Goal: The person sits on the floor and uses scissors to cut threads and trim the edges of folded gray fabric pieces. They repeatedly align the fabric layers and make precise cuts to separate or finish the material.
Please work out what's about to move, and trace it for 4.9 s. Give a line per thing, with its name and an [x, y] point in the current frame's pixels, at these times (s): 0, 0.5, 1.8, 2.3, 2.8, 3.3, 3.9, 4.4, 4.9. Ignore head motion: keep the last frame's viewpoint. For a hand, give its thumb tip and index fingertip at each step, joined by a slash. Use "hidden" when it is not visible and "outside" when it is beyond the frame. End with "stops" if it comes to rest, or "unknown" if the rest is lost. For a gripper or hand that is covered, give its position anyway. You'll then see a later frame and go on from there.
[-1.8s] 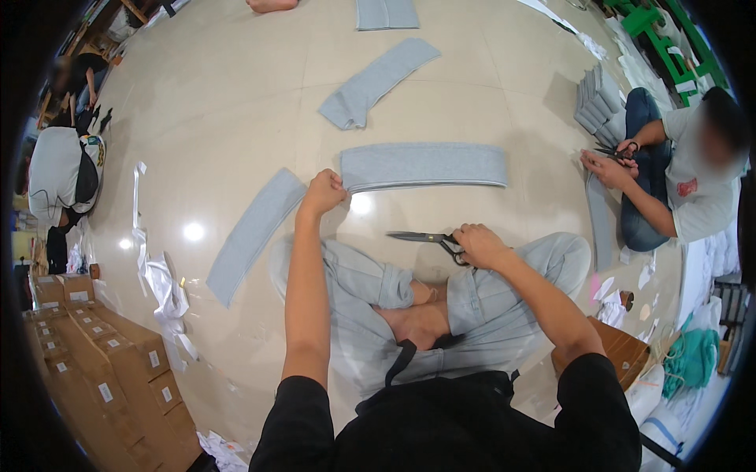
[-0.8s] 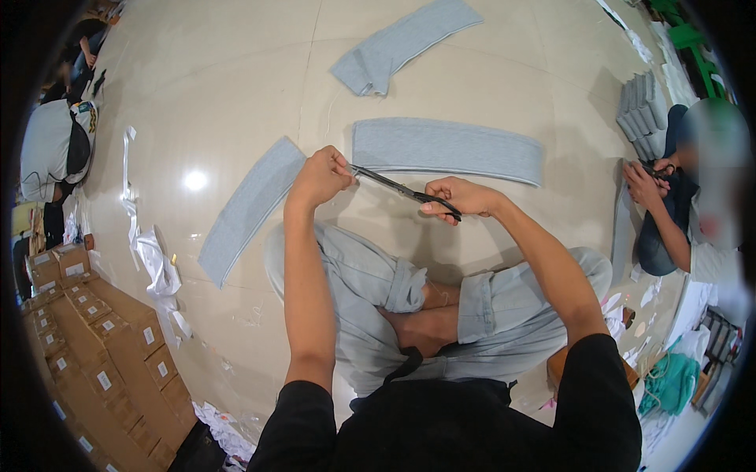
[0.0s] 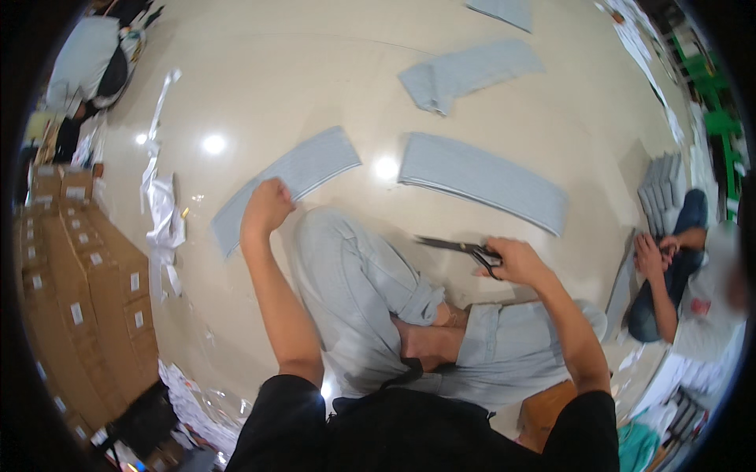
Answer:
folded gray fabric strip: [289, 177] [289, 177] [278, 184] [342, 167] [516, 178] [491, 180] [489, 181] [485, 176] [492, 177]
left hand: [289, 210]/[280, 203] [244, 210]/[233, 203] [319, 143]/[318, 134] [275, 199]/[272, 196] [423, 122]/[414, 123] [408, 152]/[395, 152] [400, 156]/[388, 155] [406, 169]/[390, 163] [407, 180]/[398, 167]
right hand: [483, 273]/[495, 254] [412, 206]/[416, 198] [332, 145]/[335, 135] [419, 122]/[423, 114] [583, 200]/[583, 201] [565, 202]/[564, 202] [568, 202]/[569, 204] [527, 220]/[529, 218] [500, 273]/[498, 259]

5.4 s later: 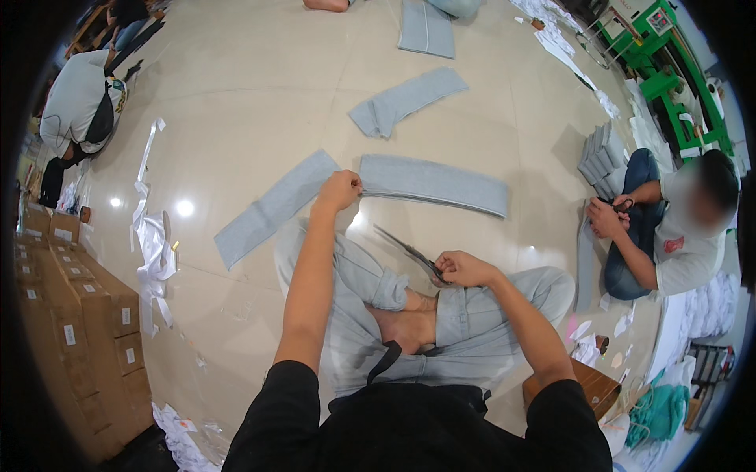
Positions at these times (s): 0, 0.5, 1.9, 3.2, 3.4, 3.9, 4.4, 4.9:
black tailor's scissors: [421, 258] [397, 229] [411, 249] [411, 241] stops
folded gray fabric strip: [275, 206] [275, 206] [284, 204] [287, 210] [275, 207] [272, 189] [428, 172] [430, 185]
left hand: [358, 191]/[356, 189] [354, 191]/[352, 191] [226, 239]/[218, 238] [231, 249]/[220, 251] [224, 246]/[219, 250] [179, 222]/[174, 224] [353, 141]/[342, 145] [362, 159]/[350, 166]
right hand: [443, 276]/[438, 270] [407, 235]/[410, 248] [421, 272]/[435, 261] [348, 174]/[353, 163] [330, 162]/[335, 154] [360, 142]/[363, 143] [498, 181]/[498, 185] [499, 194]/[503, 198]

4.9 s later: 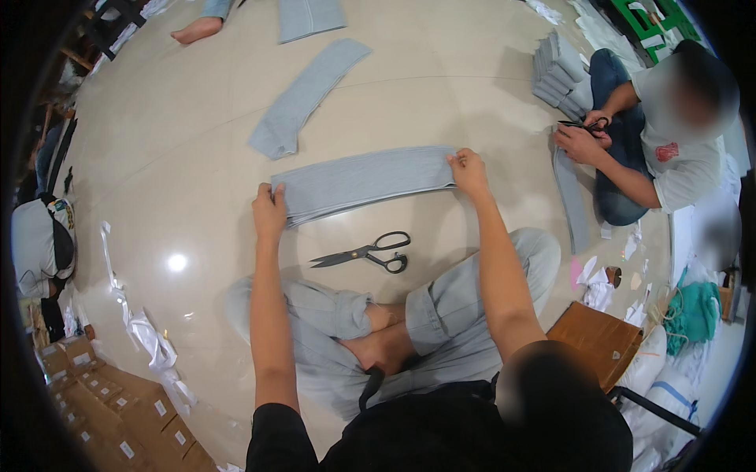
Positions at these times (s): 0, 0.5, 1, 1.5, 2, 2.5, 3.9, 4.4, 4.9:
black tailor's scissors: [363, 251] [363, 251] [363, 251] [364, 249] [370, 259] [331, 226] [390, 250] stops
folded gray fabric strip: [366, 178] [371, 178] [373, 177] [371, 173] [371, 173] [371, 173] [371, 173] [384, 181] [379, 182]
left hand: [283, 183]/[276, 194] [290, 187]/[280, 200] [294, 203]/[282, 206] [298, 212]/[294, 211] [286, 206]/[284, 210] [289, 205]/[285, 210] [287, 185]/[276, 166] [298, 182]/[295, 175] [293, 182]/[293, 182]
right hand: [450, 157]/[457, 158] [456, 157]/[463, 160] [462, 159]/[467, 157] [402, 257]/[397, 240] [395, 269]/[395, 252] [359, 253]/[374, 222] [433, 199]/[434, 187] [456, 162]/[461, 161] [457, 158]/[459, 157]

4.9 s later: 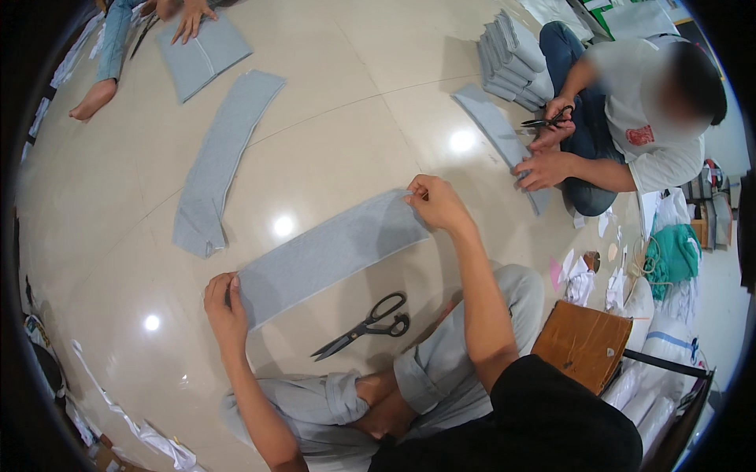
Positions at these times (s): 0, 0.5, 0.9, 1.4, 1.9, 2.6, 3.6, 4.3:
left hand: [234, 281]/[233, 278] [231, 285]/[227, 285] [228, 289]/[223, 295] [231, 295]/[223, 304] [236, 296]/[227, 309] [235, 296]/[225, 305] [232, 294]/[223, 301] [232, 293]/[222, 284]

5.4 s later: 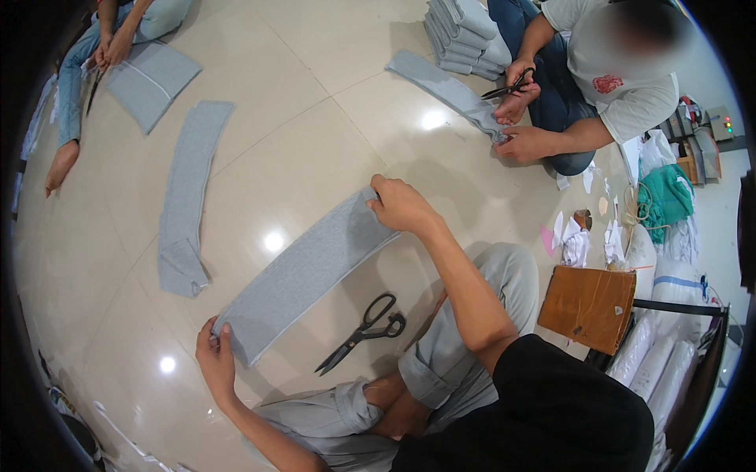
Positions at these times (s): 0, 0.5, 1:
left hand: [225, 327]/[215, 319] [240, 335]/[215, 318] [283, 311]/[241, 285]
right hand: [373, 203]/[381, 195] [373, 203]/[381, 194] [352, 190]/[358, 166]

